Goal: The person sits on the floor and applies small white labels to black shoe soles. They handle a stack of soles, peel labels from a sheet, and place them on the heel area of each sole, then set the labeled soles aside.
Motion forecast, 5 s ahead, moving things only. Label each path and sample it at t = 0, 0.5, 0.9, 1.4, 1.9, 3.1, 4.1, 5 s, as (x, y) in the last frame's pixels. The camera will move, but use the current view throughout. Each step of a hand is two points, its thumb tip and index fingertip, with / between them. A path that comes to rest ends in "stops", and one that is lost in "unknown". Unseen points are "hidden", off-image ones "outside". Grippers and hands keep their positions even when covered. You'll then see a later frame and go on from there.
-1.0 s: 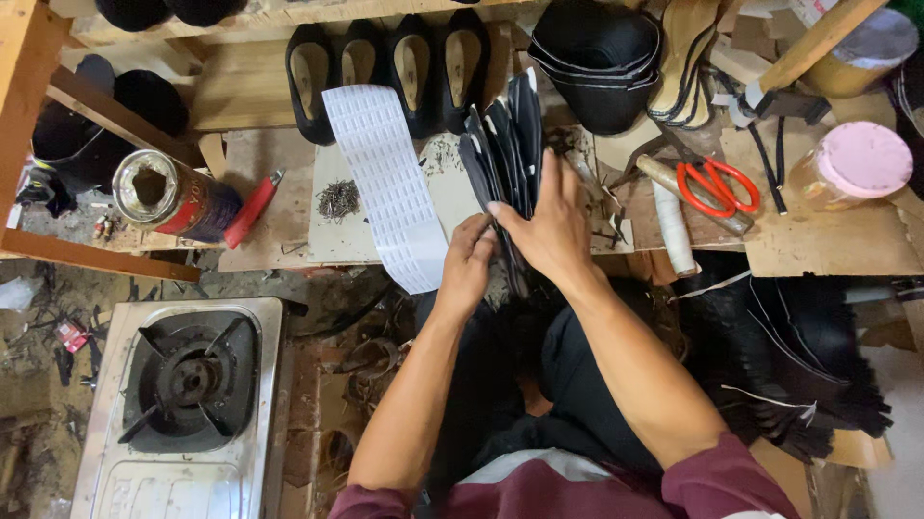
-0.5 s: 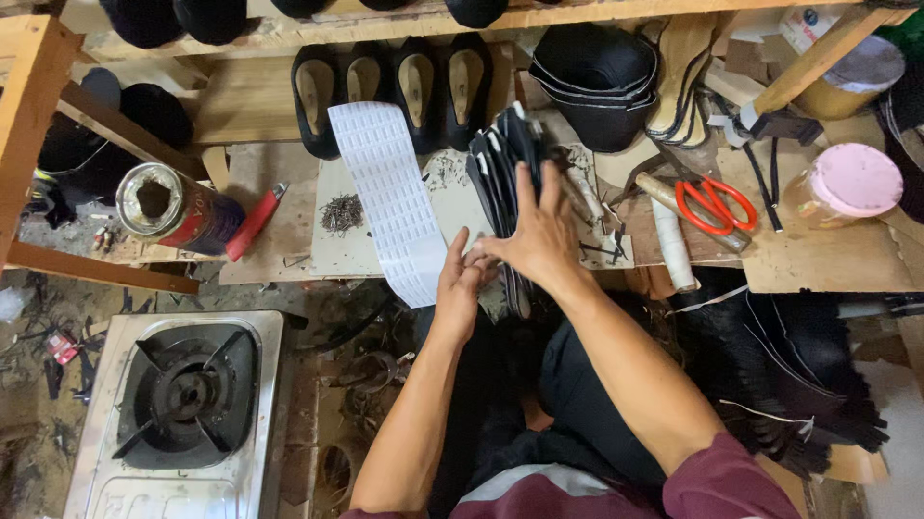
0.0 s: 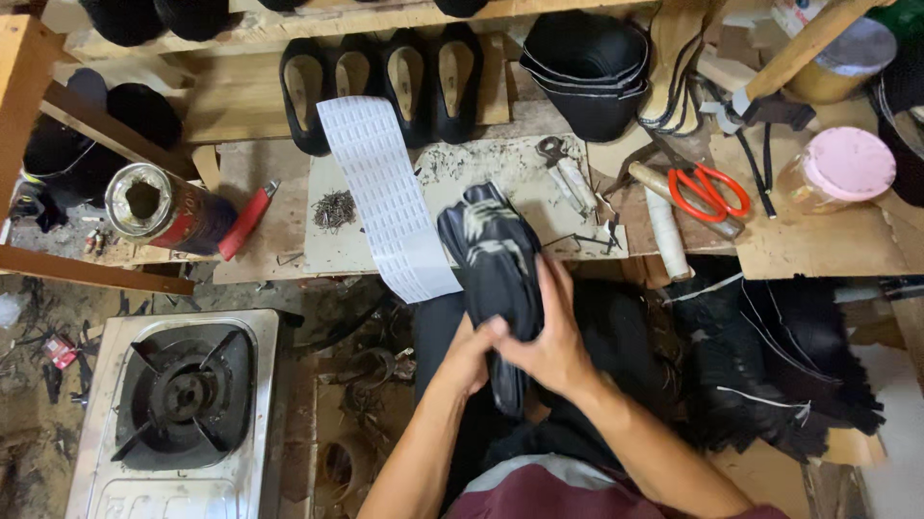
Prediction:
stack of black shoe soles: (495, 281) (569, 399) (568, 420) (550, 422) (568, 404) outside outside outside
left hand: (502, 322)/(500, 285) (553, 446)/(585, 361) (536, 472)/(562, 390) (522, 460)/(514, 393) (564, 471)/(536, 391) (625, 490)/(637, 457) (612, 478)/(627, 453) (609, 480)/(626, 455)
right hand: (495, 333)/(543, 256) (654, 426)/(687, 359) (614, 485)/(635, 400) (597, 465)/(609, 392) (599, 488)/(658, 423) outside outside outside

